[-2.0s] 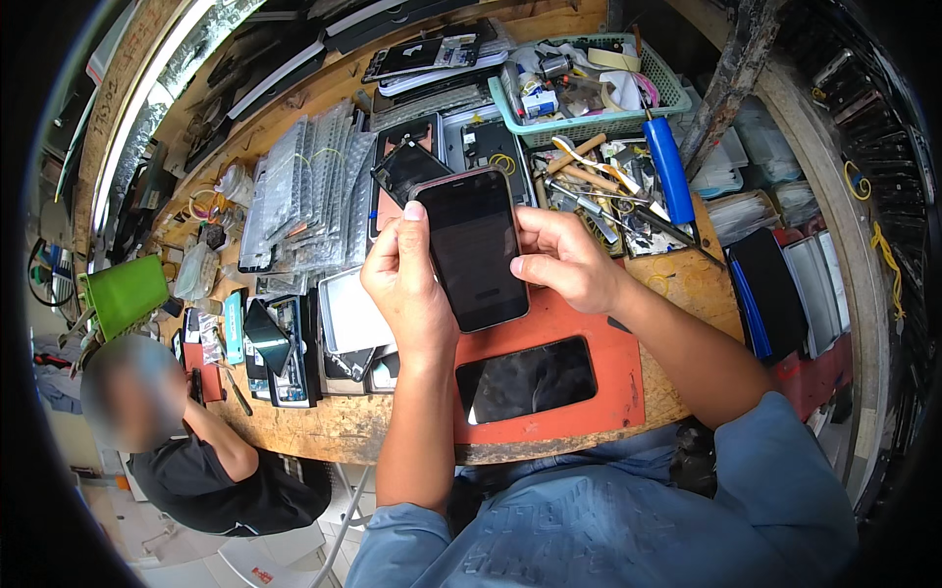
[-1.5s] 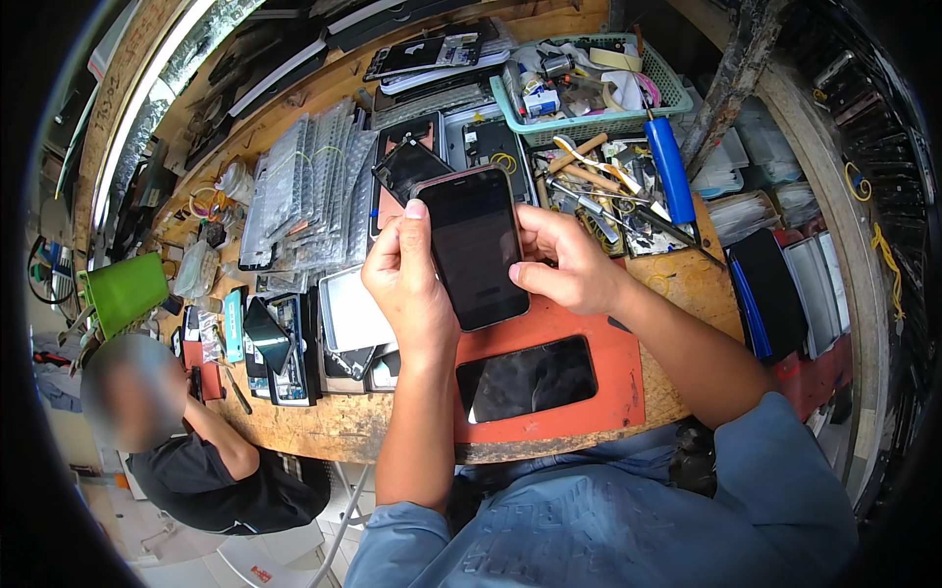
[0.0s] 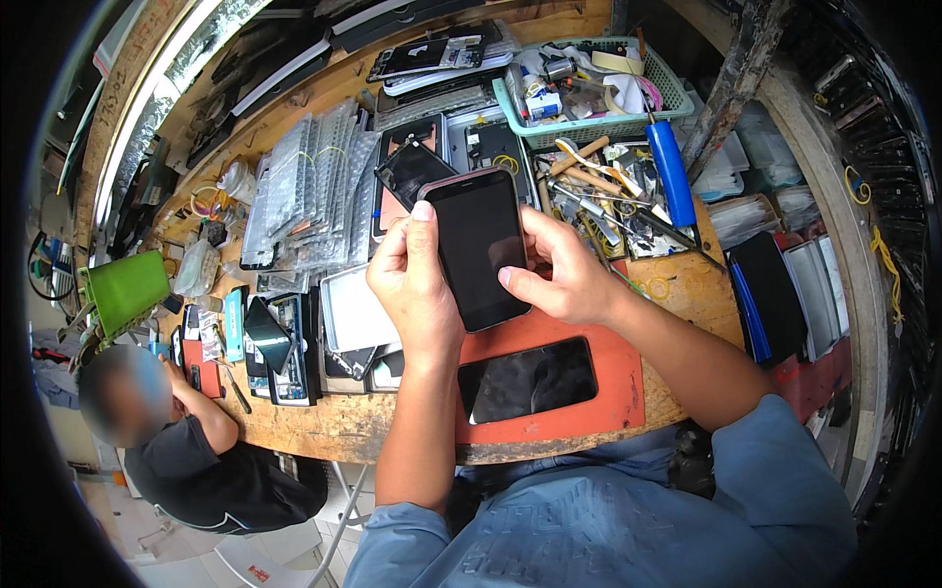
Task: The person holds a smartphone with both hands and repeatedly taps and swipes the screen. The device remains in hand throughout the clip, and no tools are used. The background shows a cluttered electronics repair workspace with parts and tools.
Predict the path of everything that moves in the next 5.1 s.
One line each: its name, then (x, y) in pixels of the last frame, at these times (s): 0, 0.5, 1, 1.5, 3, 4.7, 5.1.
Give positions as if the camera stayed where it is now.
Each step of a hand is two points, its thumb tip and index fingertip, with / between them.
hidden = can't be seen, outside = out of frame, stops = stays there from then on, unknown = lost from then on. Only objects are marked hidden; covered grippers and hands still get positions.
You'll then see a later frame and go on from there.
left hand: (417, 211)/(441, 209) (415, 206)/(440, 230) (399, 211)/(434, 220) (416, 205)/(439, 225) (399, 203)/(425, 229) (422, 208)/(447, 233) (423, 206)/(449, 203)
right hand: (506, 279)/(493, 242) (521, 237)/(504, 248) (519, 231)/(525, 251) (518, 232)/(524, 252) (515, 298)/(477, 219) (521, 277)/(498, 198) (522, 265)/(499, 190)

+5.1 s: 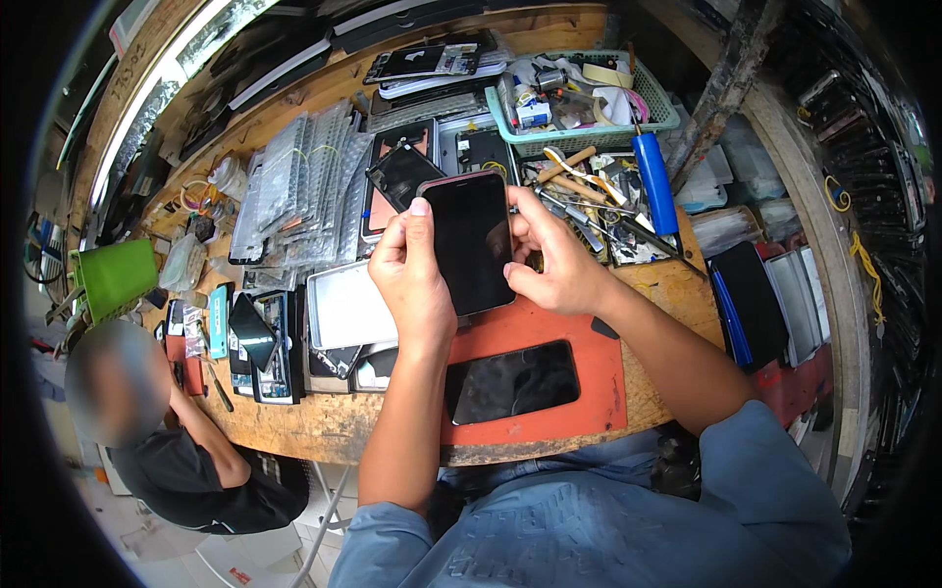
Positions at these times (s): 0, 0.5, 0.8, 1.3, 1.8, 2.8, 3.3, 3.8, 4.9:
right hand: (509, 269)/(489, 195) (506, 266)/(490, 191) (499, 245)/(490, 185) (500, 240)/(489, 189) (507, 259)/(488, 195) (516, 263)/(487, 191) (513, 262)/(490, 192) (518, 244)/(484, 194) (511, 260)/(485, 196)

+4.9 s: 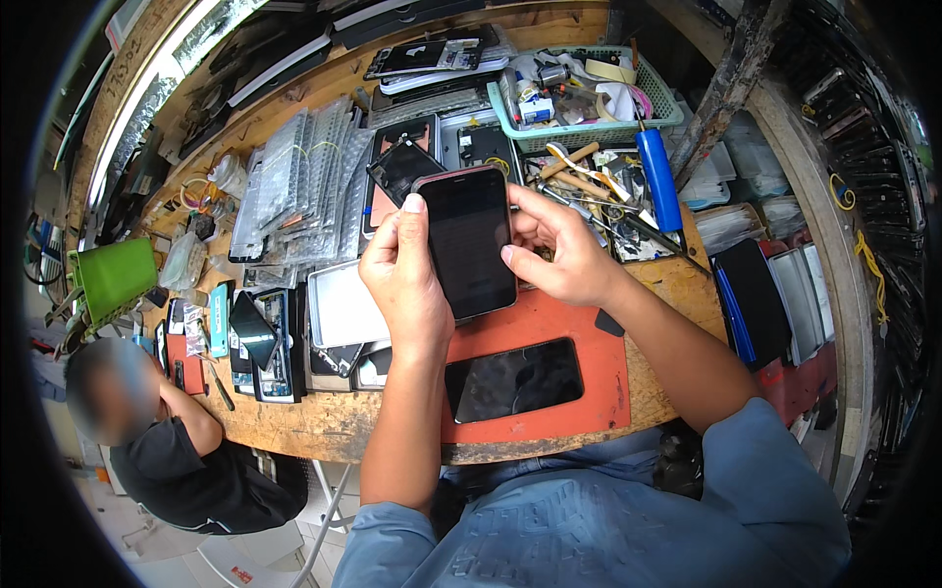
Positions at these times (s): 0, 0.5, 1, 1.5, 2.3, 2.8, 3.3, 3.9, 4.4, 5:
right hand: (514, 256)/(486, 192) (521, 256)/(486, 192) (506, 253)/(490, 188) (507, 255)/(493, 187) (516, 255)/(490, 188) (510, 251)/(490, 188) (502, 266)/(490, 188) (507, 265)/(490, 185) (503, 251)/(487, 188) (494, 275)/(490, 183)

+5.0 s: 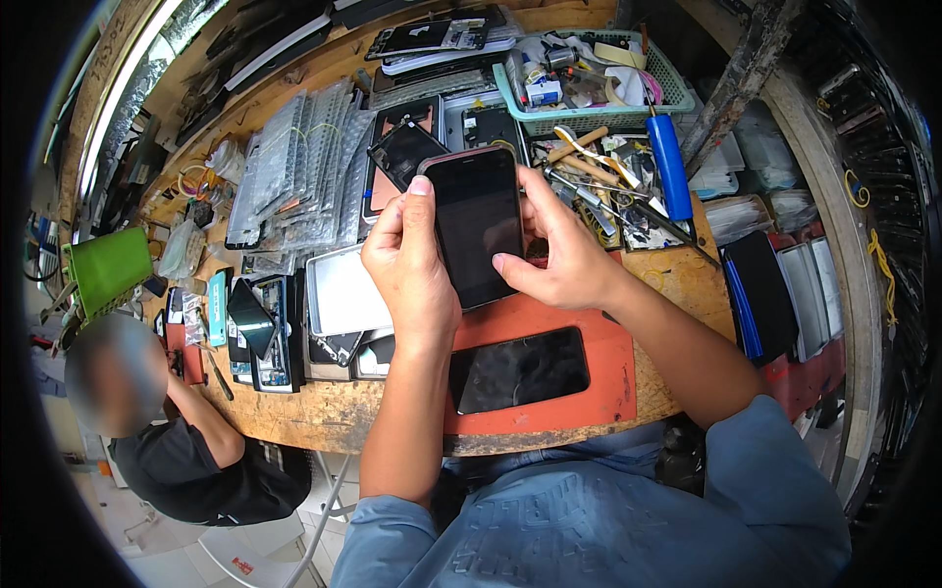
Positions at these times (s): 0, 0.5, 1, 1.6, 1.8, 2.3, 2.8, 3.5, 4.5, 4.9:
right hand: (499, 261)/(496, 166) (524, 212)/(494, 166) (504, 274)/(491, 166) (514, 208)/(489, 184) (512, 244)/(489, 186) (515, 252)/(489, 189) (506, 234)/(488, 186) (519, 250)/(491, 183) (523, 240)/(488, 185) (520, 248)/(490, 184)

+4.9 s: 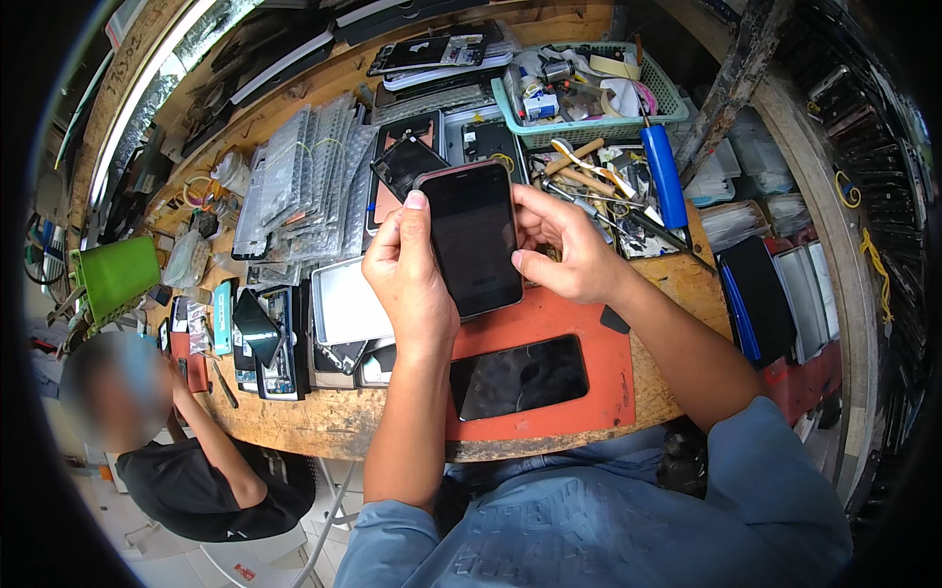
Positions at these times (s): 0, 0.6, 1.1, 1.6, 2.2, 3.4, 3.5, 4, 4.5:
right hand: (519, 259)/(490, 197) (522, 258)/(489, 198) (506, 246)/(488, 202) (499, 255)/(491, 205) (510, 263)/(488, 198) (511, 288)/(481, 196) (513, 288)/(481, 196) (513, 286)/(480, 202) (518, 249)/(504, 182)

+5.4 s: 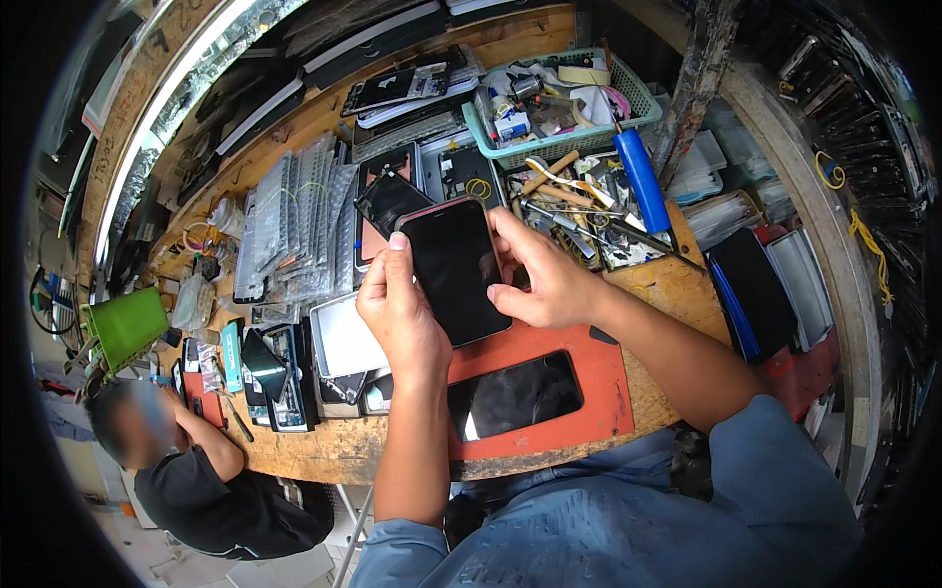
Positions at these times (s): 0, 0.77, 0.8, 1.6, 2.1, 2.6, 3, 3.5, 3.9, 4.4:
right hand: (492, 293)/(465, 235) (492, 274)/(470, 236) (491, 261)/(472, 235) (489, 285)/(471, 236) (485, 273)/(470, 232) (495, 270)/(470, 230) (497, 275)/(468, 226) (505, 244)/(468, 225) stops

